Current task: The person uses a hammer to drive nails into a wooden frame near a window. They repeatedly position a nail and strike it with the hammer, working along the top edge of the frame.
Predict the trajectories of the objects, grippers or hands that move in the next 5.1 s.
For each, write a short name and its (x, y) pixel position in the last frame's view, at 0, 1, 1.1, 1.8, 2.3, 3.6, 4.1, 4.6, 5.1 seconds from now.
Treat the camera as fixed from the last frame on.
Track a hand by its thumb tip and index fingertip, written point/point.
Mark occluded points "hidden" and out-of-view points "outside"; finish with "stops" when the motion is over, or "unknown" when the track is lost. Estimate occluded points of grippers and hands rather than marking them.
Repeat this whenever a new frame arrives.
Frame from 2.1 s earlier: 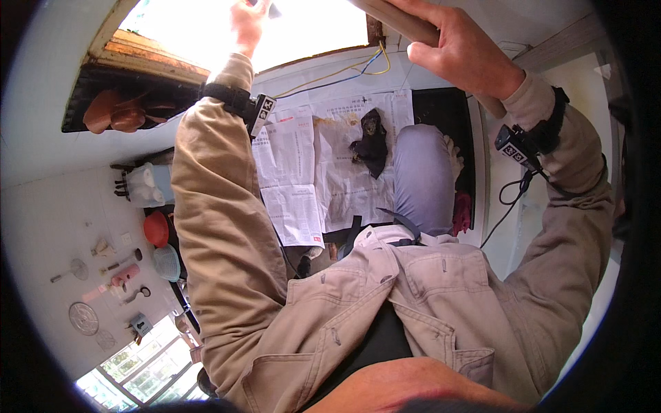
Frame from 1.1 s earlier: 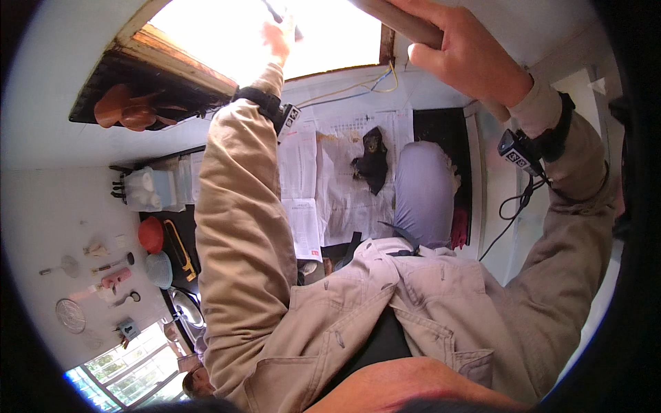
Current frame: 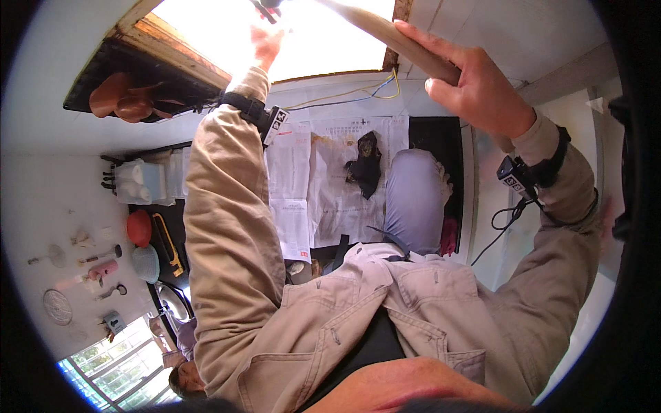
wooden-handled hammer: (393, 37) (405, 103) (407, 102) (402, 109) (407, 114) stops
small dark-handled scraper: (270, 14) (262, 18) (263, 19) (298, 2) (357, 7) (368, 10) (367, 12) (356, 15) (317, 16)
left hand: (289, 18)/(272, 12) (279, 21)/(264, 16) (279, 22)/(265, 18) outside (362, 7)/(364, 4) (374, 10)/(376, 8) (362, 8)/(364, 10) (352, 10)/(354, 10) (314, 9)/(315, 10)
right hand: (444, 86)/(404, 33) (425, 147)/(409, 103) (423, 145)/(410, 104) (418, 156)/(411, 148) stops

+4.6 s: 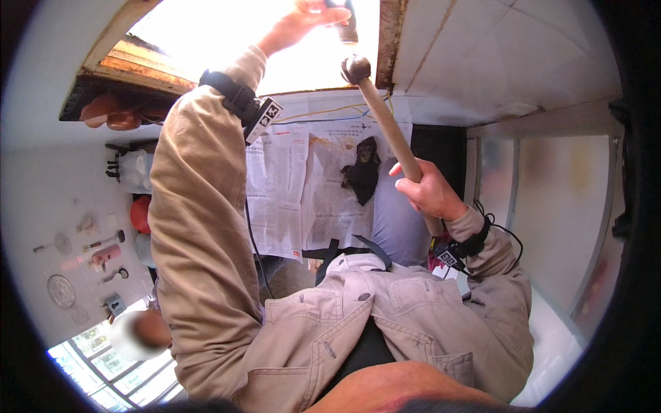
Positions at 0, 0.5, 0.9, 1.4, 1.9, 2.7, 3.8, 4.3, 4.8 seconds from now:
wooden-handled hammer: (395, 137) (395, 133) (393, 127) (393, 120) (390, 116) (388, 102) (386, 106) stops
small dark-handled scraper: (344, 20) (300, 21) (273, 25) (276, 22) (265, 21) (273, 15) (262, 6) (264, 14) (264, 14)
left hand: (338, 15)/(343, 14) (295, 14)/(299, 14) (271, 24)/(276, 23) (277, 19)/(279, 19) (274, 15)/(275, 15) (283, 9)/(278, 9) (274, 4)/(265, 6) stops
right hand: (399, 183)/(394, 174) (399, 179)/(395, 172) (398, 175)/(395, 169) (400, 168)/(395, 162) (396, 163)/(395, 159) (394, 149)/(392, 145) (393, 152)/(393, 147) stops

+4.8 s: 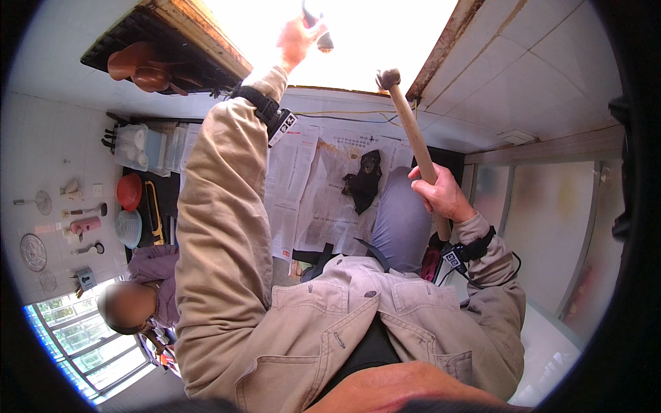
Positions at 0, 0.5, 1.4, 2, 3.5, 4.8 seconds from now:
wooden-handled hammer: (415, 139) (421, 129) (379, 46) (380, 47) (389, 54) (429, 79)
right hand: (415, 184)/(414, 179) (427, 168)/(426, 150) (414, 95)/(390, 34) (427, 99)/(400, 45) (428, 90)/(401, 31) (452, 129)/(430, 64)

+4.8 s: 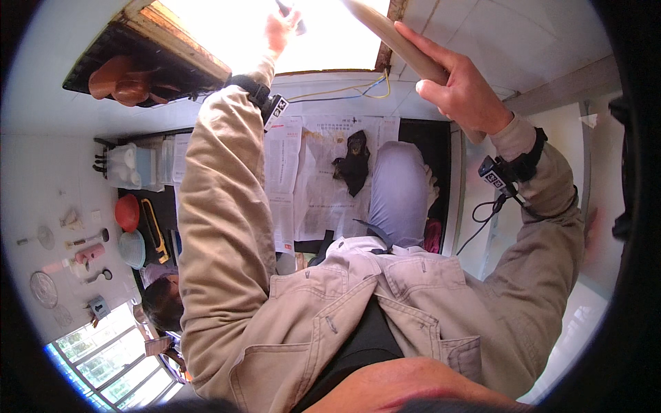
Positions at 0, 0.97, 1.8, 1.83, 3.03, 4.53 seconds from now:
wooden-handled hammer: (401, 44) (376, 24) (387, 21) (389, 18) (371, 22) (422, 81)
right hand: (431, 87)/(400, 30) (414, 60)/(378, 9) (418, 58)/(381, 12) (417, 58)/(380, 11) (415, 56)/(377, 8) (458, 134)/(439, 81)

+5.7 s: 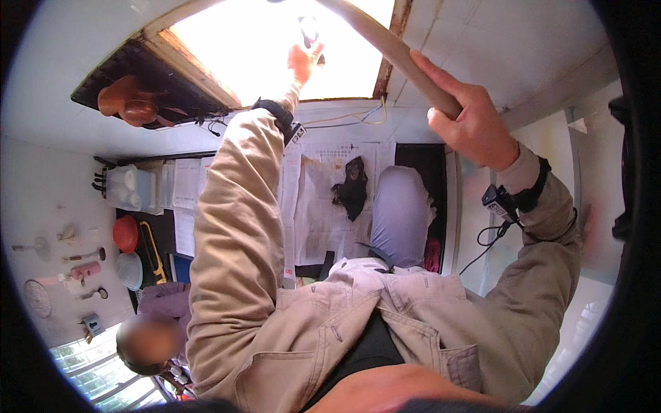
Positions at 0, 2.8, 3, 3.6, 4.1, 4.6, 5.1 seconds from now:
wooden-handled hammer: (398, 54) (406, 152) (403, 151) (400, 155) (396, 153) stops
left hand: (326, 39)/(317, 46) (327, 43)/(319, 47) (327, 41)/(319, 46) (314, 33)/(302, 29) (320, 39)/(310, 37) stops
right hand: (443, 114)/(417, 58) (424, 194)/(420, 167) (417, 195)/(413, 171) (405, 197)/(399, 175) stops

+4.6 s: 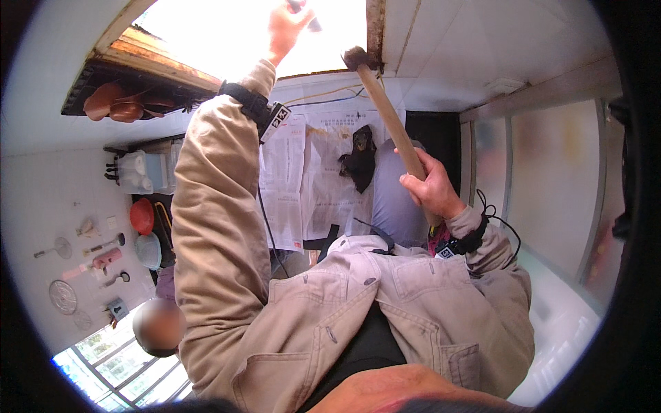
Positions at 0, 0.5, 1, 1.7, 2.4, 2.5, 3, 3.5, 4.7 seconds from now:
wooden-handled hammer: (396, 128) (395, 127) (394, 127) (373, 19) (369, 25) (360, 40) (393, 50) (379, 62) (378, 40)
small dark-handled scraper: (305, 14) (308, 15) (312, 2) outside (314, 1) (314, 1) (312, 4) (316, 10) outside
left hand: (311, 9)/(300, 5) (313, 9)/(298, 4) (329, 5)/(319, 12) (332, 3)/(323, 12) (333, 2)/(322, 8) (332, 1)/(321, 7) (325, 1)/(313, 5) outside/(312, 3) (329, 6)/(318, 10)
right hand: (405, 179)/(399, 154) (405, 178)/(397, 152) (399, 188)/(397, 145) (413, 105)/(396, 30) (406, 83)/(369, 2) (402, 88)/(363, 17) (408, 90)/(366, 24) (396, 74)/(355, 6) (416, 86)/(383, 21)

